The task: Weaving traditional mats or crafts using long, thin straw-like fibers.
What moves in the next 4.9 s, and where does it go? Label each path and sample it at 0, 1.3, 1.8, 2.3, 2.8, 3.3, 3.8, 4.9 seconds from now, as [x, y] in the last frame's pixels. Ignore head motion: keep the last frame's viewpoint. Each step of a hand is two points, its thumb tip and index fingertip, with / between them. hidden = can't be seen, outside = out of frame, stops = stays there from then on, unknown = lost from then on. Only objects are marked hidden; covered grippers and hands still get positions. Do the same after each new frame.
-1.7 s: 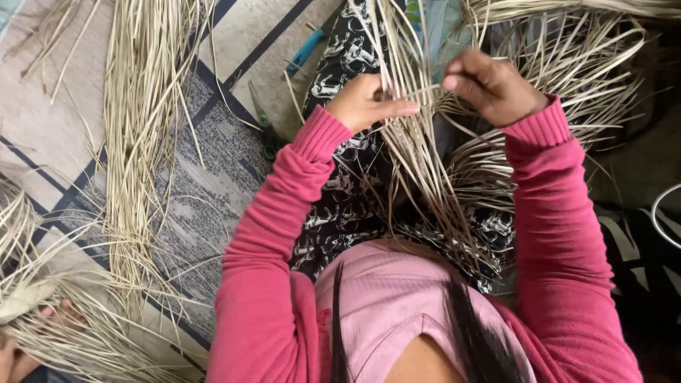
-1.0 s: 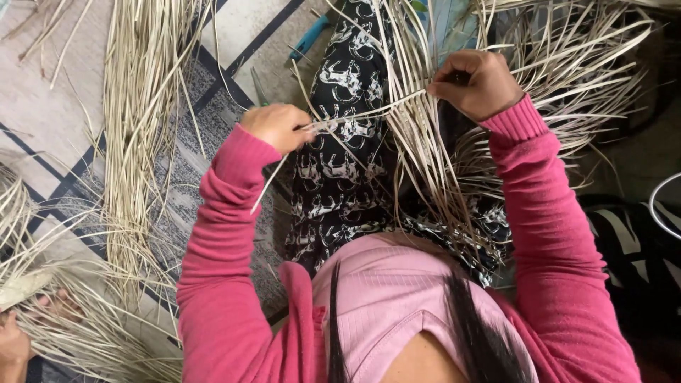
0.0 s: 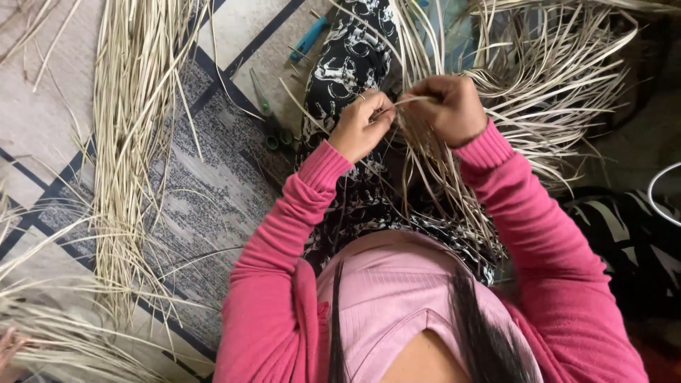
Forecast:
partly woven straw piece: [447, 85] [441, 90] [445, 85] [442, 74] [461, 76] [457, 81] [457, 81] [448, 83]
thin straw strand: [402, 102] [387, 192] [394, 169] hidden hidden hidden hidden hidden
thin straw strand: hidden hidden hidden hidden [612, 137] [411, 137] [439, 81] [463, 56]
left hand: [392, 114]/[392, 115] [390, 104]/[389, 104] [393, 101]/[391, 98] [388, 87]/[387, 86] [400, 95]/[382, 91] [421, 155]/[413, 136] [384, 109]/[381, 114] [374, 105]/[378, 112]
right hand: [408, 101]/[408, 101] [406, 138]/[402, 137] [445, 182]/[448, 185] [448, 202]/[451, 206] [552, 214]/[548, 222] [426, 145]/[419, 148] [511, 25]/[493, 30] [426, 115]/[448, 105]

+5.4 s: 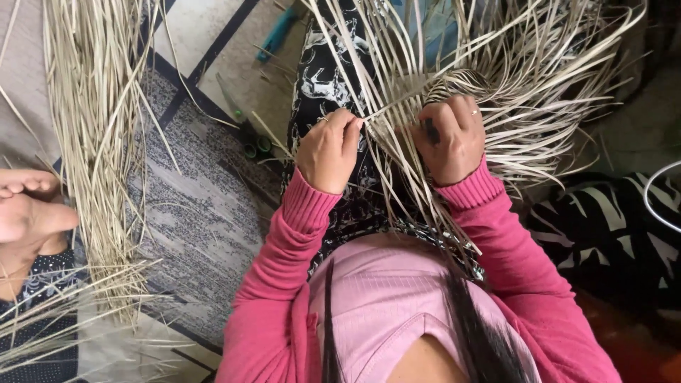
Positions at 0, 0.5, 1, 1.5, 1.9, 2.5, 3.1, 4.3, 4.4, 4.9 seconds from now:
partly woven straw piece: [426, 89] [417, 94] [411, 107] [410, 106] [409, 104] [408, 101] [411, 99] [409, 104] stops
thin straw strand: [426, 81] [397, 103] [375, 108] [374, 111] [373, 105] [319, 132] [325, 128] [367, 101] [369, 101] [394, 101]
left hand: [353, 120]/[356, 127] [364, 118]/[361, 121] [356, 128]/[364, 121] [358, 124]/[356, 123] [355, 116]/[357, 117] [279, 174]/[283, 176] [277, 170]/[278, 173] [348, 110]/[350, 110] [351, 113]/[358, 117] [366, 108]/[358, 110]
right hand: [407, 123]/[422, 117] [393, 112]/[392, 92] [391, 96]/[394, 98] [390, 100]/[393, 101] [387, 95]/[389, 95] [372, 77]/[389, 77] [390, 71]/[396, 70] [387, 77]/[392, 76] stops

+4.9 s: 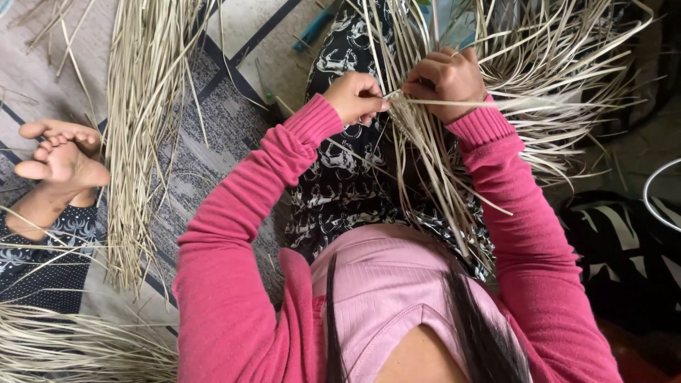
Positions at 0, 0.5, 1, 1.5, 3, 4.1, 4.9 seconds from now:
partly woven straw piece: [428, 106] [428, 103] [438, 91] [435, 91] [453, 98] [439, 104] [440, 98]
left hand: [384, 105]/[376, 106] [387, 102]/[384, 104] [386, 105]/[386, 105] [379, 116]/[381, 115] [389, 121]/[387, 124] stops
right hand: [408, 77]/[413, 81] [410, 77]/[415, 77] [394, 166]/[408, 137] [477, 154]/[472, 150] [399, 109]/[405, 110] [395, 119]/[397, 113] [396, 128]/[394, 125]

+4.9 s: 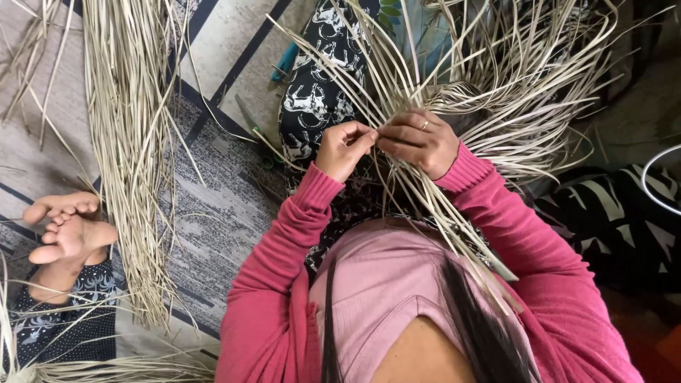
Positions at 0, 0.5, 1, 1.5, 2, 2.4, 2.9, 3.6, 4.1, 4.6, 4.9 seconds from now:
partly woven straw piece: [420, 106] [421, 115] [423, 115] [422, 115] [422, 113] [419, 108] [417, 111] [431, 91] [419, 90] stops
left hand: [372, 136]/[378, 135] [379, 133]/[370, 104] [373, 134]/[375, 133] [381, 128]/[376, 128] [370, 124]/[372, 126] [379, 129]/[373, 124] [381, 126]/[379, 128] [379, 108]/[379, 102] [386, 105]/[388, 96] [384, 104]/[381, 105] [390, 104]/[388, 110]
right hand: [381, 147]/[379, 144] [382, 101]/[380, 113] [386, 124]/[392, 126] [369, 118]/[375, 107] [382, 123]/[384, 125] [370, 100]/[370, 100] [382, 106]/[377, 104] [372, 92]/[389, 92] [379, 92]/[383, 82] [393, 127]/[392, 123] [390, 103]/[386, 104]

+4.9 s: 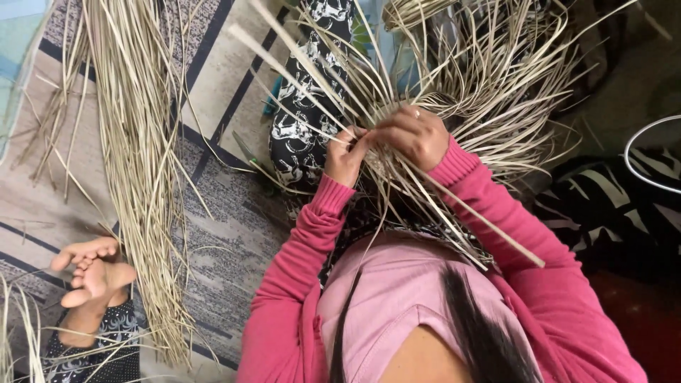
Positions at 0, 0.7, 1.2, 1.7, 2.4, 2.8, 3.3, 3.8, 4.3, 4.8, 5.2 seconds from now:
partly woven straw piece: [404, 115] [406, 122] [408, 124] [407, 123] [405, 122] [405, 120] [405, 117] [409, 123] [396, 122] [396, 132] [387, 131]
left hand: [378, 133]/[377, 138] [372, 134]/[375, 135] [376, 134]/[374, 132] [382, 138]/[385, 133] [378, 132]/[373, 140] [378, 131]/[379, 132] [384, 126]/[373, 130] [383, 117]/[375, 129] [375, 120]/[366, 134] [380, 123]/[369, 130] [356, 156]/[352, 154]
right hand: [376, 133]/[374, 134] [381, 135]/[381, 132] [393, 168]/[389, 162] [371, 124]/[372, 125] [393, 125]/[411, 129] [403, 182]/[403, 180] [404, 184]/[408, 186] [489, 221]/[486, 235] [553, 243]/[561, 242] [367, 190]/[364, 176] [364, 182]/[366, 173]

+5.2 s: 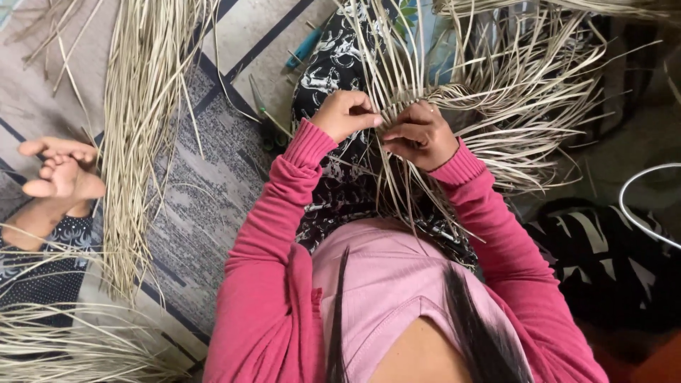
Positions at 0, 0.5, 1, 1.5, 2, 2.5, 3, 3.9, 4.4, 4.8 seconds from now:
thin straw strand: hidden hidden hidden hidden hidden hidden hidden [337, 171] [437, 45] [428, 57]
left hand: [377, 119]/[373, 116] [361, 124]/[371, 117] [358, 114]/[370, 105] [367, 128]/[361, 118] [375, 106]/[379, 111] [356, 87]/[348, 95] [324, 66]/[355, 39] [328, 170]/[327, 173] [259, 95]/[260, 102] [385, 111]/[389, 101]
right hand: [380, 146]/[385, 137] [379, 145]/[384, 137] [380, 155]/[379, 152] [395, 151]/[393, 148] [394, 157]/[389, 153] [469, 150]/[458, 147] [523, 5]/[535, 1] [348, 173]/[342, 172] [499, 38]/[502, 37] [449, 86]/[441, 99]

